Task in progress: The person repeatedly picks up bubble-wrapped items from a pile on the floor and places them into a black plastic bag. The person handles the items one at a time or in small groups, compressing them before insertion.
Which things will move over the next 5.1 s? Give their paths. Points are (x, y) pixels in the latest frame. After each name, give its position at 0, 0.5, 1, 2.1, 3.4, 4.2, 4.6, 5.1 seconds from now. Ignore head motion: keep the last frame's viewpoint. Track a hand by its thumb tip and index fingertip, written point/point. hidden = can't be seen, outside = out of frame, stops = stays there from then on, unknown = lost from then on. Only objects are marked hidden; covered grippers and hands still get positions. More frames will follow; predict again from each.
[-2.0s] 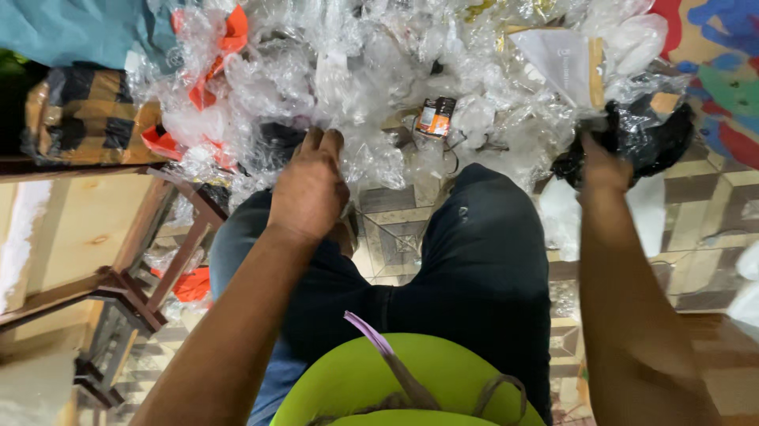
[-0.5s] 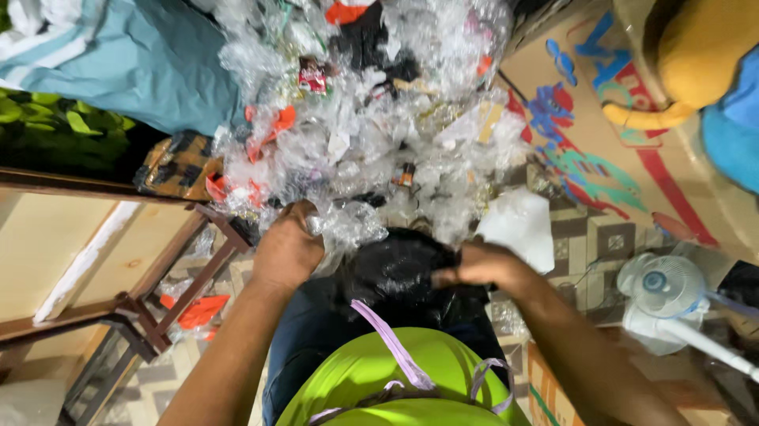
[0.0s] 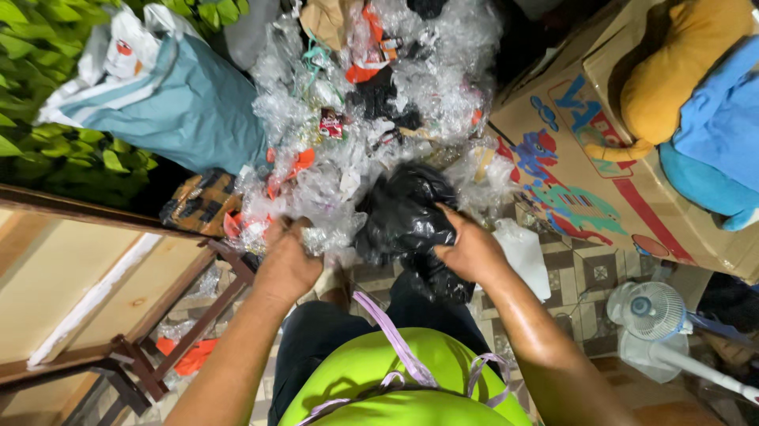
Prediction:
small crumpled black plastic bag: (409, 222) (371, 203) (364, 177) (375, 261) outside outside outside outside
crumpled clear bubble wrap: (332, 231) (265, 258) (254, 178) (268, 318) outside outside outside outside
left hand: (319, 255)/(309, 222) (240, 257)/(250, 228) (263, 236)/(226, 162) (261, 380)/(223, 316) outside outside outside outside
right hand: (440, 251)/(448, 206) (406, 221)/(421, 194) (392, 218)/(419, 126) (418, 295)/(427, 222) outside/(339, 425) outside outside outside

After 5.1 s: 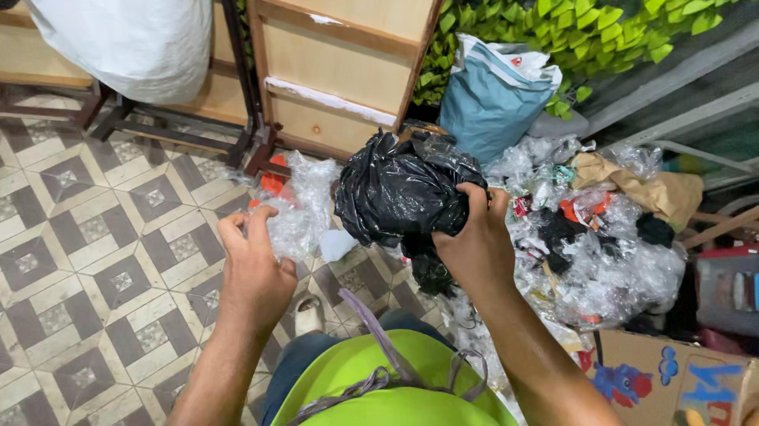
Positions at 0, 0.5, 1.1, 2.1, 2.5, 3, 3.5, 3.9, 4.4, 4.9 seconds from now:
small crumpled black plastic bag: (403, 195) (295, 169) (229, 126) (138, 30) outside outside outside outside outside outside
crumpled clear bubble wrap: (301, 211) (174, 200) (121, 165) (34, 96) outside outside outside outside outside outside
left hand: (284, 260)/(270, 206) (161, 256)/(133, 198) (112, 229)/(76, 171) (37, 163)/outside outside outside outside outside outside outside
right hand: (438, 233)/(464, 192) (343, 205)/(359, 155) (280, 153)/(286, 101) (202, 47)/outside (145, 1)/outside outside outside outside outside outside

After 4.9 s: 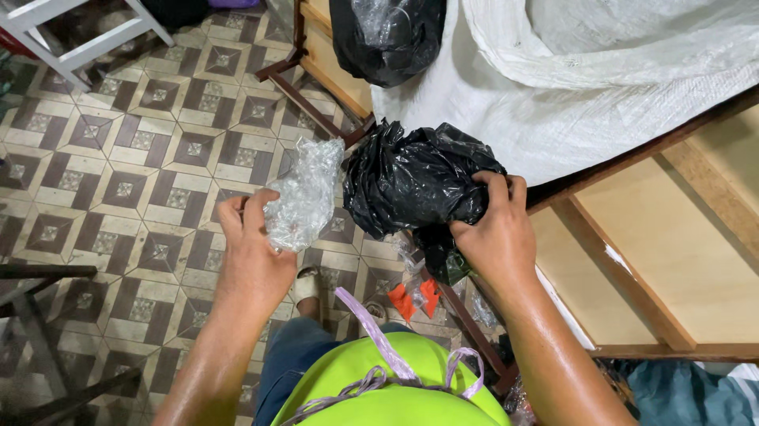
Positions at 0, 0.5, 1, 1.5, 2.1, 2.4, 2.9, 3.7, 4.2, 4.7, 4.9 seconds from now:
small crumpled black plastic bag: (420, 182) (410, 165) (404, 142) (388, 135) (421, 60) outside outside outside (389, 17) hidden hidden
crumpled clear bubble wrap: (304, 196) (305, 165) (282, 128) (282, 119) (298, 40) (336, 49) (336, 80) (349, 83) (331, 95) (361, 53) (385, 56)
large black plastic bag: (387, 38) (387, 38) (387, 38) (387, 38) (387, 38) outside outside outside outside outside outside
left hand: (287, 244)/(273, 191) (282, 210)/(274, 152) (258, 173)/(250, 112) (249, 165)/(251, 112) (251, 89)/(264, 20) (305, 92)/(311, 17) (314, 115)/(322, 52) (330, 110)/(337, 68) (317, 111)/(321, 96) (335, 58)/(341, 33) (374, 72)/(372, 22)
right hand: (461, 224)/(480, 180) (449, 212)/(470, 175) (435, 186)/(460, 148) (417, 176)/(442, 146) (445, 95)/(467, 55) (458, 37)/outside outside outside (387, 29)/outside (390, 79)/(408, 41) (388, 122)/(395, 99)

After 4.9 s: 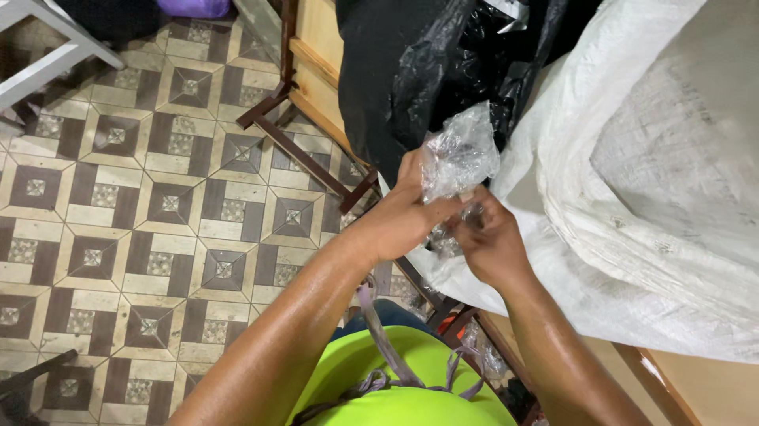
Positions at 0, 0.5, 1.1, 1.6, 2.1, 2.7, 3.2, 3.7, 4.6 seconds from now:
crumpled clear bubble wrap: (458, 166) (515, 172) (504, 155) hidden hidden hidden hidden hidden hidden
large black plastic bag: (441, 71) (444, 103) (435, 110) (431, 123) (451, 107) (432, 115) (441, 116) (455, 112) (453, 118)
left hand: (462, 202)/(454, 141) (438, 207)/(411, 180) (408, 219)/(402, 210) (375, 234)/(368, 192) (372, 257)/(384, 222) (376, 248)/(376, 200) (373, 274)/(387, 215) (377, 273)/(394, 210) (373, 259)/(388, 212)
right hand: (452, 222)/(456, 194) (520, 197)/(519, 174) (524, 162)/(535, 157) (429, 126)/(437, 113) (444, 119)/(444, 103) (454, 128)/(478, 87) (401, 190)/(404, 178) (423, 172)/(428, 159) (400, 168)/(403, 162)

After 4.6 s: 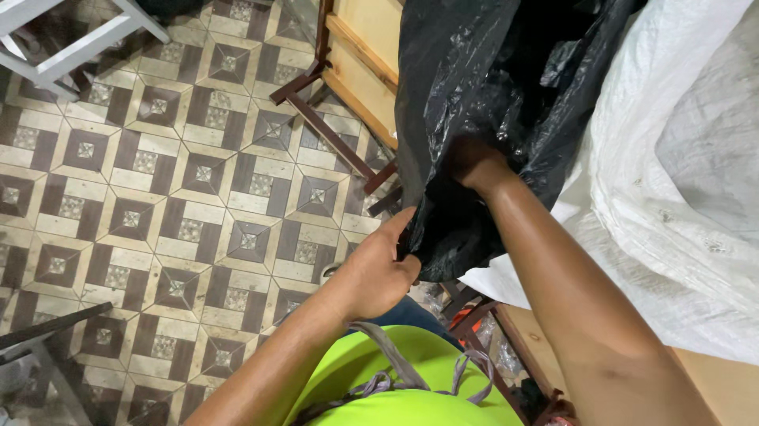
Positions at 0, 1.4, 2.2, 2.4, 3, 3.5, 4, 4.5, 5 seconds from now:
large black plastic bag: (498, 112) (450, 96) (450, 96) (450, 96) (450, 96) (450, 96) hidden hidden hidden
left hand: (414, 262)/(433, 213) (376, 261)/(370, 182) (463, 365)/(470, 320) (485, 413)/(502, 349) outside outside outside outside outside
right hand: (439, 164)/(442, 157) (519, 341)/(616, 315) outside outside outside outside outside outside outside

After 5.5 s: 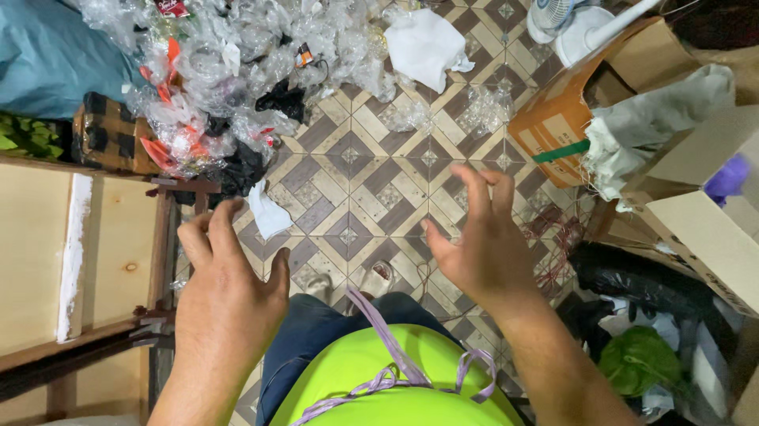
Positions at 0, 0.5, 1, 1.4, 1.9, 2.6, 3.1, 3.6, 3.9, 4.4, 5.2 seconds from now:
left hand: (285, 257)/(229, 197) (290, 161)/(249, 84) (310, 85)/(272, 12) (324, 52)/outside outside outside outside outside outside outside outside
right hand: (427, 230)/(459, 168) (424, 147)/(467, 83) (431, 89)/(468, 22) (430, 48)/outside outside outside outside outside outside outside outside

